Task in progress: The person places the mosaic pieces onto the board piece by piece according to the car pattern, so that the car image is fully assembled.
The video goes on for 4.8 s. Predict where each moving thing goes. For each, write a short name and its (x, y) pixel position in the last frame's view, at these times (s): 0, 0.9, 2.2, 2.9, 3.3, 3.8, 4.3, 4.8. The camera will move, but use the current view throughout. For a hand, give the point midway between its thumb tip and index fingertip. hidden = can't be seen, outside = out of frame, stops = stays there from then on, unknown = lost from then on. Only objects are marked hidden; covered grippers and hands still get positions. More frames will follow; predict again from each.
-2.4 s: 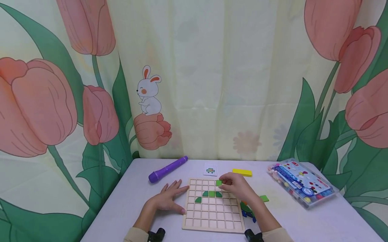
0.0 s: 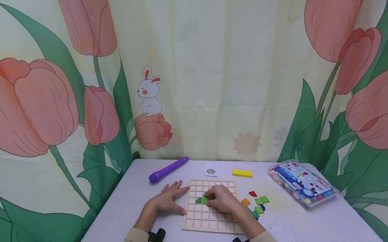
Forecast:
orange square tile: (246, 202) hidden (246, 201) (246, 201) (245, 200) (244, 198) (234, 191) (224, 189)
right hand: (207, 203) (220, 188) (248, 202) (248, 202) (247, 202) (246, 199) (235, 191) (225, 189)

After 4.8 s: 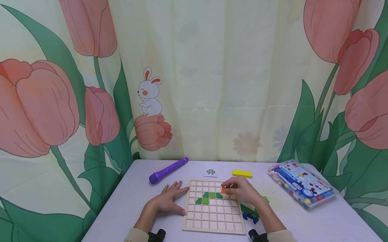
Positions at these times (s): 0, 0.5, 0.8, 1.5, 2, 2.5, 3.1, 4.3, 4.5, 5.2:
orange square tile: (224, 190) (215, 196) (212, 199) stops
right hand: (225, 190) (216, 195) (213, 198) (212, 202) (213, 203) (213, 203) (213, 204) (237, 187) (241, 186) (253, 193)

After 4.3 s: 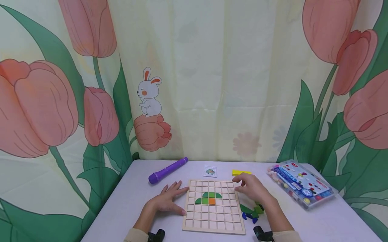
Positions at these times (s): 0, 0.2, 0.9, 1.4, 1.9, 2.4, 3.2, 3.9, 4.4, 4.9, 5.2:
red quarter-circle tile: hidden hidden (251, 194) (251, 193) (251, 193) (240, 187) (227, 189) (221, 192) (220, 193) (220, 197) (220, 199)
right hand: (236, 187) (241, 186) (253, 193) (255, 196) (253, 196) (242, 189) (228, 189) (223, 191) (222, 192) (221, 195) (220, 198)

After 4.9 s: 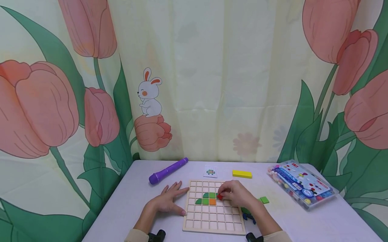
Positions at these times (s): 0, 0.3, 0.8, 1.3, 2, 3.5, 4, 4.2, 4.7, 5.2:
dark green quarter-circle tile: hidden hidden hidden hidden hidden (243, 207) (242, 204) (242, 204) (242, 203) (241, 198)
right hand: (221, 196) (221, 198) (219, 201) (219, 203) (221, 202) (244, 208) (243, 207) (243, 206) (243, 206) (242, 200)

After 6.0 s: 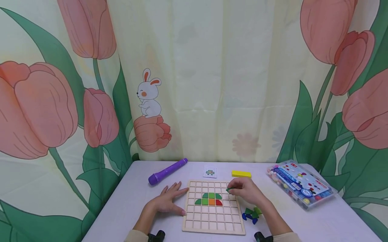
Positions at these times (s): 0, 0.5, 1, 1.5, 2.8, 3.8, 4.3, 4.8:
dark green quarter-circle tile: (229, 190) (226, 192) (223, 195) (222, 196) (225, 202) stops
right hand: (230, 191) (227, 194) (224, 195) (223, 196) (225, 203) (231, 198) (239, 195) (247, 204)

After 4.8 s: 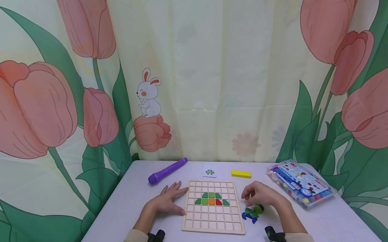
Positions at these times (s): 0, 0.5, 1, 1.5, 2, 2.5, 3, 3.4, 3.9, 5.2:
dark green quarter-circle tile: (248, 211) (247, 210) (246, 209) (245, 207) (235, 196) (228, 189) (215, 192) (204, 195) (198, 202) (197, 207)
right hand: (246, 203) (250, 211) (249, 209) (248, 208) (238, 197) (227, 190) (215, 193) (204, 196) (199, 203) (197, 209)

